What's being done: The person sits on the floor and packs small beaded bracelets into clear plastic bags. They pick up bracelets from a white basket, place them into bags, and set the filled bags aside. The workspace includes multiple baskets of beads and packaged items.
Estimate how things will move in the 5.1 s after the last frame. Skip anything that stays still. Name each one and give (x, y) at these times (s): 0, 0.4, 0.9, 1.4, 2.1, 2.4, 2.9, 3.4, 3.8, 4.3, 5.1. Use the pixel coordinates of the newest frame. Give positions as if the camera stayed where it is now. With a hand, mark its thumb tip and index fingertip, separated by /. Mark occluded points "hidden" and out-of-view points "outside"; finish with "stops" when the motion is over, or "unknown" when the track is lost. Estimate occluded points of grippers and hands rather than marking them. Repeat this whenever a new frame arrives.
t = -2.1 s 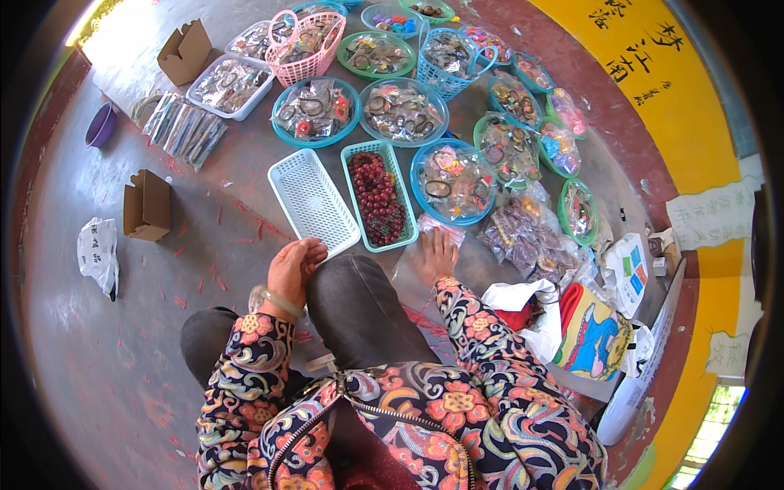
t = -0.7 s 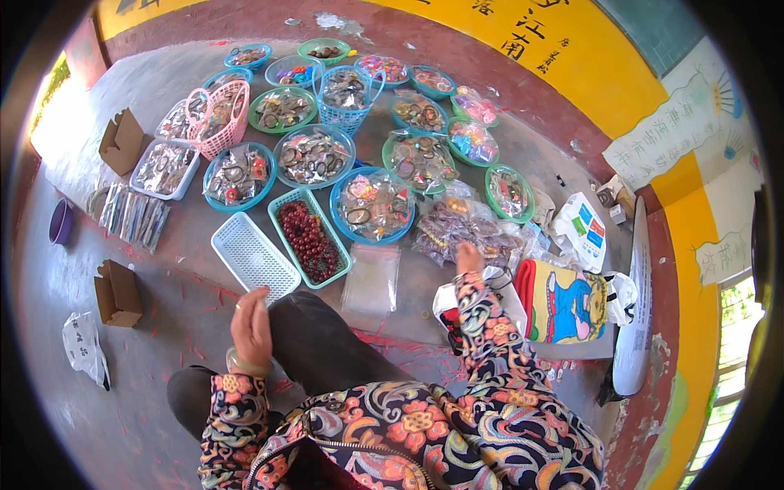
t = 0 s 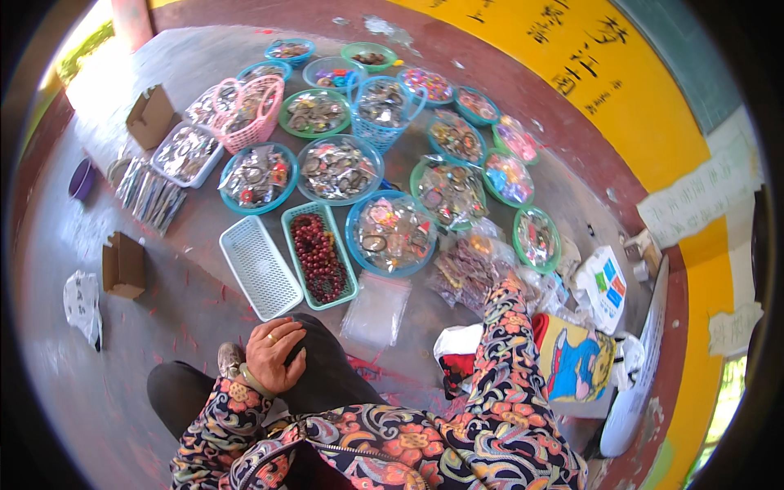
clear plastic zip bag: hidden hidden (418, 220) (236, 242) (202, 237) (173, 313) (178, 335) (178, 334) (179, 321) (219, 317) (367, 307)
dark red bead bracelet: hidden hidden (431, 220) (257, 233) (247, 246) stops
left hand: (299, 354)/(300, 335) (300, 352)/(301, 333) (299, 346)/(301, 333) (273, 321)/(272, 322) (247, 305)/(248, 303) (191, 275)/(187, 262) (203, 284)/(210, 282) (197, 281)/(209, 279) (192, 278)/(200, 275) (195, 288)/(202, 282) (227, 307)/(227, 304)
right hand: (503, 275)/(501, 281) (509, 280)/(512, 280) (459, 219)/(457, 213) (260, 204)/(265, 209) (233, 205)/(239, 205) (222, 257)/(222, 258) (241, 271)/(241, 257) (243, 267)/(243, 262) (253, 262)/(249, 243) (296, 268)/(296, 264) (376, 323)/(378, 323)

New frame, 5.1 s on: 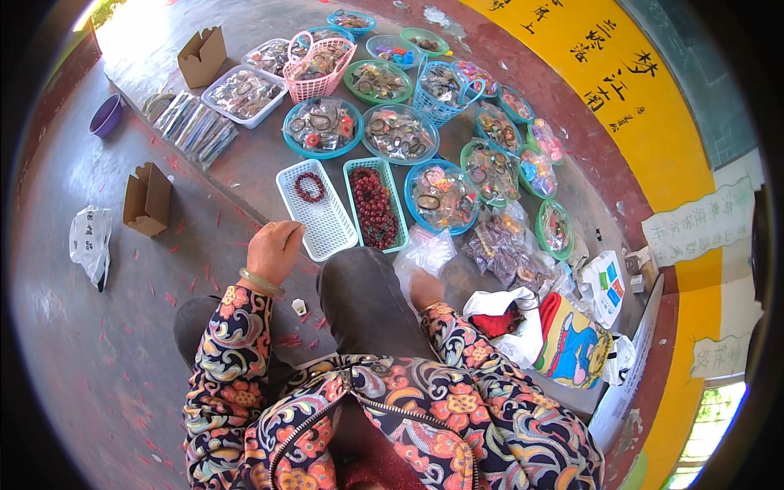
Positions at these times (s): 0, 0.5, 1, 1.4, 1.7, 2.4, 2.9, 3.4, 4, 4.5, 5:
clear zip bag with red print: hidden hidden hidden hidden hidden (534, 265) (517, 233) (345, 193) (331, 181) (328, 189) (346, 193)
dark red bead bracelet: hidden hidden hidden hidden hidden hidden (526, 246) (367, 193) (355, 179) (325, 203) (316, 214)
left hand: (301, 231)/(299, 230) (303, 235)/(300, 233) (304, 234)/(302, 234) (290, 227)/(286, 236) (288, 228)/(282, 237) (296, 234)/(289, 242) (320, 229)/(315, 236) (297, 205)/(319, 192) (283, 203)/(298, 204) (275, 203)/(282, 200) (278, 202)/(287, 202)
right hand: (414, 279)/(415, 279) (410, 290)/(410, 289) (443, 274)/(447, 271) (511, 286)/(514, 281) (531, 269)/(526, 273) (530, 274)/(532, 279) (546, 253)/(540, 243) (381, 195)/(366, 169) (355, 152)/(351, 161) (329, 167)/(340, 173) (358, 171)/(356, 171)

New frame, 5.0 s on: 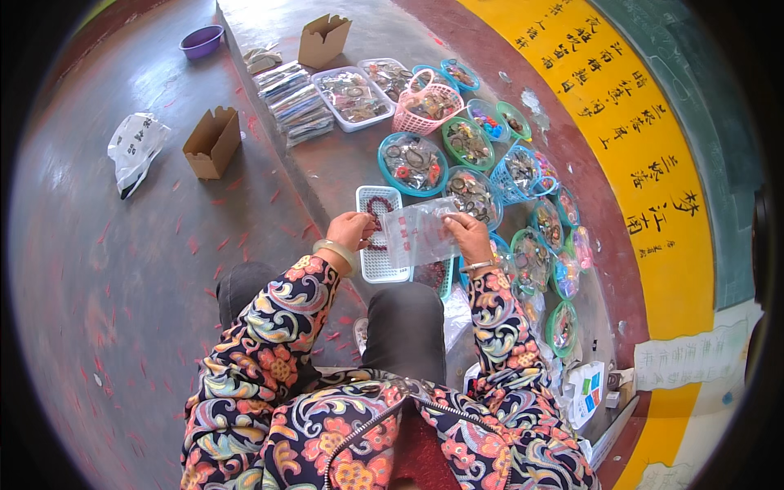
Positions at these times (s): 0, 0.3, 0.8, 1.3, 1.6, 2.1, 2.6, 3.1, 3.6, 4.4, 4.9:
clear zip bag with red print: (420, 233) (432, 253) (428, 251) (462, 248) (453, 314) (446, 318) (442, 318) (441, 317) (441, 317) (448, 311) (440, 318)
left hand: (368, 214)/(373, 217) (396, 226)/(395, 228) (392, 224)/(390, 227) (385, 213)/(390, 212) (387, 222)/(388, 225) (388, 230)/(389, 231) (389, 231)/(388, 234) (385, 233)/(385, 236) (385, 235)/(385, 237) (382, 237)/(381, 242) (387, 242)/(387, 244)
right hand: (447, 220)/(443, 219) (465, 247)/(461, 239) (475, 240)/(469, 241) (495, 284)/(494, 275) (451, 341)/(452, 336) (440, 346)/(441, 342) (435, 347)/(432, 342) (425, 350)/(418, 347) (436, 349)/(439, 347) (431, 322)/(441, 310) (482, 298)/(473, 295)

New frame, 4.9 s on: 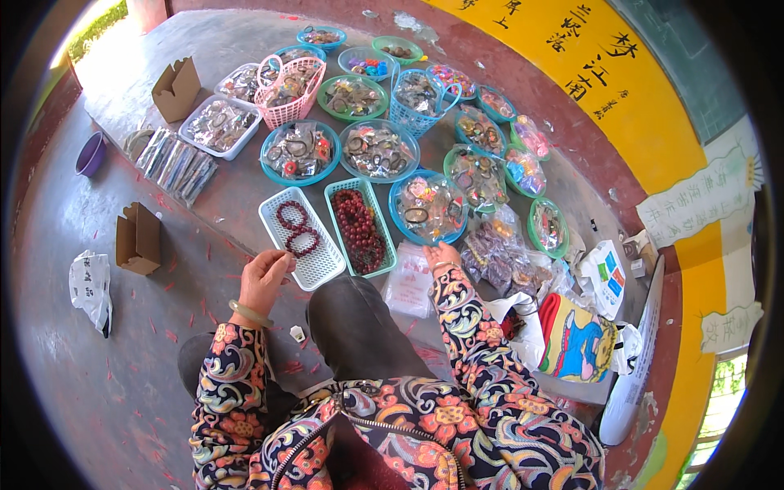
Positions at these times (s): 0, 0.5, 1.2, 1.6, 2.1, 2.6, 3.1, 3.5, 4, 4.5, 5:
clear plastic zip bag: hidden hidden hidden hidden hidden (499, 225) (499, 225) (499, 225) (502, 229) (503, 229) (518, 241)
yellow bead bracelet: hidden hidden hidden hidden hidden (498, 228) (498, 228) (498, 228) (502, 232) (501, 233) (514, 237)
left hand: (284, 257)/(289, 256) (284, 258)/(289, 258) (286, 261)/(290, 261) (291, 263)/(295, 262) (296, 270)/(298, 269) (294, 267)/(295, 268) (384, 323)/(391, 304) stops
right hand: (441, 240)/(433, 241) (428, 255)/(427, 251) (404, 270)/(409, 256) (401, 278)/(410, 259) unknown

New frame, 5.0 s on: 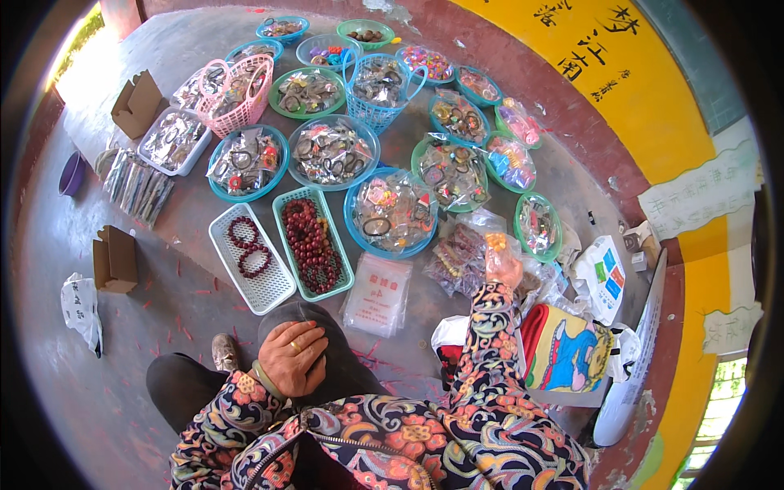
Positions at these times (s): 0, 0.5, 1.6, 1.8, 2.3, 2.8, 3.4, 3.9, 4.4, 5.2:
clear plastic zip bag: (500, 250) (381, 237) (210, 298) (208, 316) (216, 314) (217, 312) (222, 334) (359, 302) (377, 293) (373, 295)
yellow bead bracelet: (496, 243) (382, 223) (242, 242) stops
left hand: (318, 359)/(324, 342) (316, 363)/(317, 347) (202, 274)/(215, 263) (211, 283)/(222, 276) (212, 285)/(222, 286) (207, 282)/(217, 288) (220, 292)/(223, 290) (207, 290)/(220, 280) (218, 290)/(231, 282) (231, 293)/(241, 290)
right hand: (514, 257)/(504, 241) (431, 233)/(402, 209) (256, 266)/(243, 268) (260, 271)/(256, 267) (280, 235)/(279, 246) (288, 270)/(289, 267) (282, 281)/(279, 265) (398, 290)/(398, 291) (403, 296)/(403, 295) (473, 255)/(478, 251)

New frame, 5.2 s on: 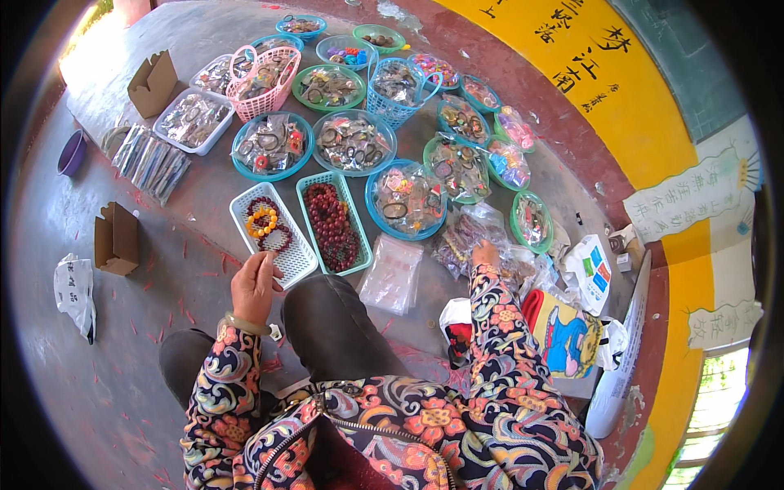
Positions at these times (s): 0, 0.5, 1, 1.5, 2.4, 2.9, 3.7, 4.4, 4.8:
clear plastic zip bag: hidden hidden (473, 243) (487, 242) (296, 244) (290, 236) (291, 242) (288, 233) (267, 261)
dark red bead bracelet: hidden hidden hidden (487, 243) (307, 238) (301, 232) (300, 239) (277, 262) hidden
left hand: (268, 258)/(276, 258) (282, 258)/(288, 259) (287, 261)/(291, 260) (287, 261)/(292, 262) (248, 239)/(260, 243) (243, 237)/(259, 243) (246, 239)/(261, 246) (251, 247)/(260, 245) (252, 243)/(270, 240)
right hand: (476, 245)/(480, 242) (472, 238)/(472, 231) (467, 256)/(470, 251) (498, 248)/(495, 243) (330, 208)/(324, 217) (324, 195)/(325, 209) (314, 194)/(308, 198) (285, 200)/(287, 209) (273, 307)/(262, 302)

